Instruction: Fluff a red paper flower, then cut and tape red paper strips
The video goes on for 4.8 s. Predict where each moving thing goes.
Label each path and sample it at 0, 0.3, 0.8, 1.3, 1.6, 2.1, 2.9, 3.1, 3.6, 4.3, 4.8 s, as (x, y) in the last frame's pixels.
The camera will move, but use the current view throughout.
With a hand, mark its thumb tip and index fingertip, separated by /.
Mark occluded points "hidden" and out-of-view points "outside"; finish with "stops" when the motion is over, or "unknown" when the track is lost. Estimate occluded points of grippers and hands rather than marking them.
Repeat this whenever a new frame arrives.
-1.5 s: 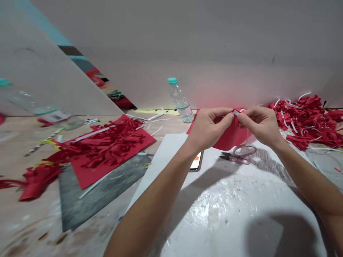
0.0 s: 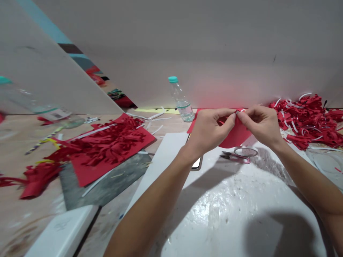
small red paper sheet: (235, 133) (235, 133) (235, 133) (233, 132) (234, 128) (232, 124) (234, 129) (235, 129) (236, 128) (235, 129) (231, 129)
roll of thin white tape: (245, 152) (246, 152) (251, 151) (253, 149) (252, 150) (250, 150) (250, 149) (249, 149) (252, 149) (253, 149) (251, 145)
left hand: (233, 116)/(242, 117) (233, 116)/(241, 119) (235, 116)/(240, 118) (232, 114)/(238, 118) (234, 118)/(238, 122) (230, 119)/(236, 120) (234, 116)/(228, 127) (233, 116)/(234, 122) (233, 115)/(236, 118) (232, 116)/(236, 119) (231, 114)/(230, 121)
right hand: (238, 114)/(244, 125) (237, 114)/(246, 125) (237, 115)/(244, 124) (237, 116)/(240, 123) (237, 116)/(239, 124) (235, 118)/(237, 124) (237, 119)/(238, 125) (236, 119)/(236, 124) (237, 118)/(234, 121) (237, 121)/(235, 121) (234, 122)/(236, 127)

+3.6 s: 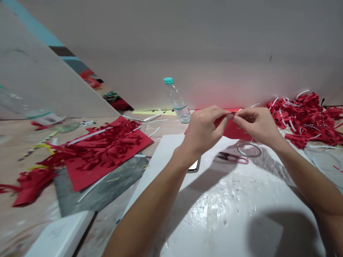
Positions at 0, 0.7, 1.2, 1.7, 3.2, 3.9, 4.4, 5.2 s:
small red paper sheet: (233, 128) (232, 130) (227, 130) (227, 127) (224, 122) (223, 130) (233, 129) (226, 123)
roll of thin white tape: (249, 149) (250, 149) (248, 145) (248, 145) (250, 145) (239, 143) (244, 143) (242, 141)
left hand: (229, 115)/(232, 119) (228, 117)/(232, 120) (227, 114)/(226, 122) (226, 119)/(230, 123) (224, 120)/(229, 120) (222, 122)/(229, 123) (227, 119)/(233, 120) (225, 120)/(230, 120)
right hand: (233, 118)/(230, 122) (233, 121)/(231, 122) (230, 122)/(233, 127) (231, 121)/(236, 128) (232, 121)/(233, 128) (227, 129)/(227, 132) (234, 118)/(234, 125) (230, 119)/(229, 125)

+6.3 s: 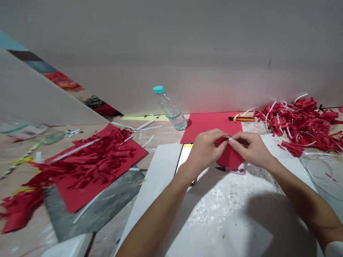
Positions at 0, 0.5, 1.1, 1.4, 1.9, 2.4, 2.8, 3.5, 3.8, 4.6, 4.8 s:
small red paper sheet: (230, 154) (229, 153) (227, 150) (227, 148) (223, 145) (222, 145) (221, 147) (234, 155) (236, 165) (229, 153) (227, 152)
roll of thin white tape: (242, 166) (243, 165) (239, 166) (238, 167) (237, 167) (237, 167) (238, 171) (249, 168) (250, 169) (245, 163) (245, 161)
left hand: (225, 140)/(231, 142) (222, 140)/(227, 139) (223, 142)/(229, 141) (223, 143)/(229, 141) (224, 141)/(228, 140) (224, 142)/(228, 140) (223, 143)/(227, 140) (240, 149)/(243, 152) (238, 149)/(242, 151) (229, 139)/(224, 150) (226, 140)/(223, 151)
right hand: (230, 142)/(228, 147) (228, 141)/(229, 147) (229, 144)/(230, 150) (230, 145)/(230, 150) (229, 147)/(228, 151) (227, 151)/(226, 150) (227, 158)/(225, 154) (237, 149)/(243, 156) (241, 153)/(246, 159) (233, 144)/(235, 148) (233, 144)/(233, 151)

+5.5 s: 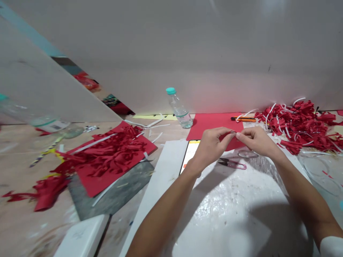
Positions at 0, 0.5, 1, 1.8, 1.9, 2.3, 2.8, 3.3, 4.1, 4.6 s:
small red paper sheet: (234, 143) (234, 141) (229, 138) (237, 137) (238, 137) (245, 136) (248, 136) (245, 137) (243, 137) (242, 138)
roll of thin white tape: (248, 153) (246, 152) (246, 154) (240, 158) (238, 158) (237, 158) (235, 162) (231, 163) (228, 165) (221, 172)
left hand: (234, 134)/(237, 137) (232, 135)/(237, 136) (233, 135)/(236, 135) (229, 138)/(234, 138) (229, 138)/(235, 138) (230, 138)/(236, 136) (229, 136)/(233, 135) (227, 137)/(233, 135) (225, 141)/(230, 136) (222, 139)/(228, 133)
right hand: (235, 134)/(244, 146) (236, 135)/(240, 146) (233, 138)/(237, 144) (236, 139)/(236, 146) (236, 139)/(235, 145) (236, 140)/(237, 144) (235, 141)/(234, 145) (236, 143)/(234, 147) (235, 145)/(233, 151) (233, 149)/(232, 155)

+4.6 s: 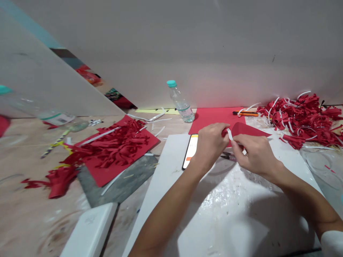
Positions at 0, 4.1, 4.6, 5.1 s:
small red paper sheet: (244, 132) (249, 143) stops
roll of thin white tape: (222, 164) (260, 155) (260, 155) (261, 163)
right hand: (235, 143)/(233, 148) (241, 134)/(241, 134) (239, 136)/(240, 137) (235, 143)/(236, 146)

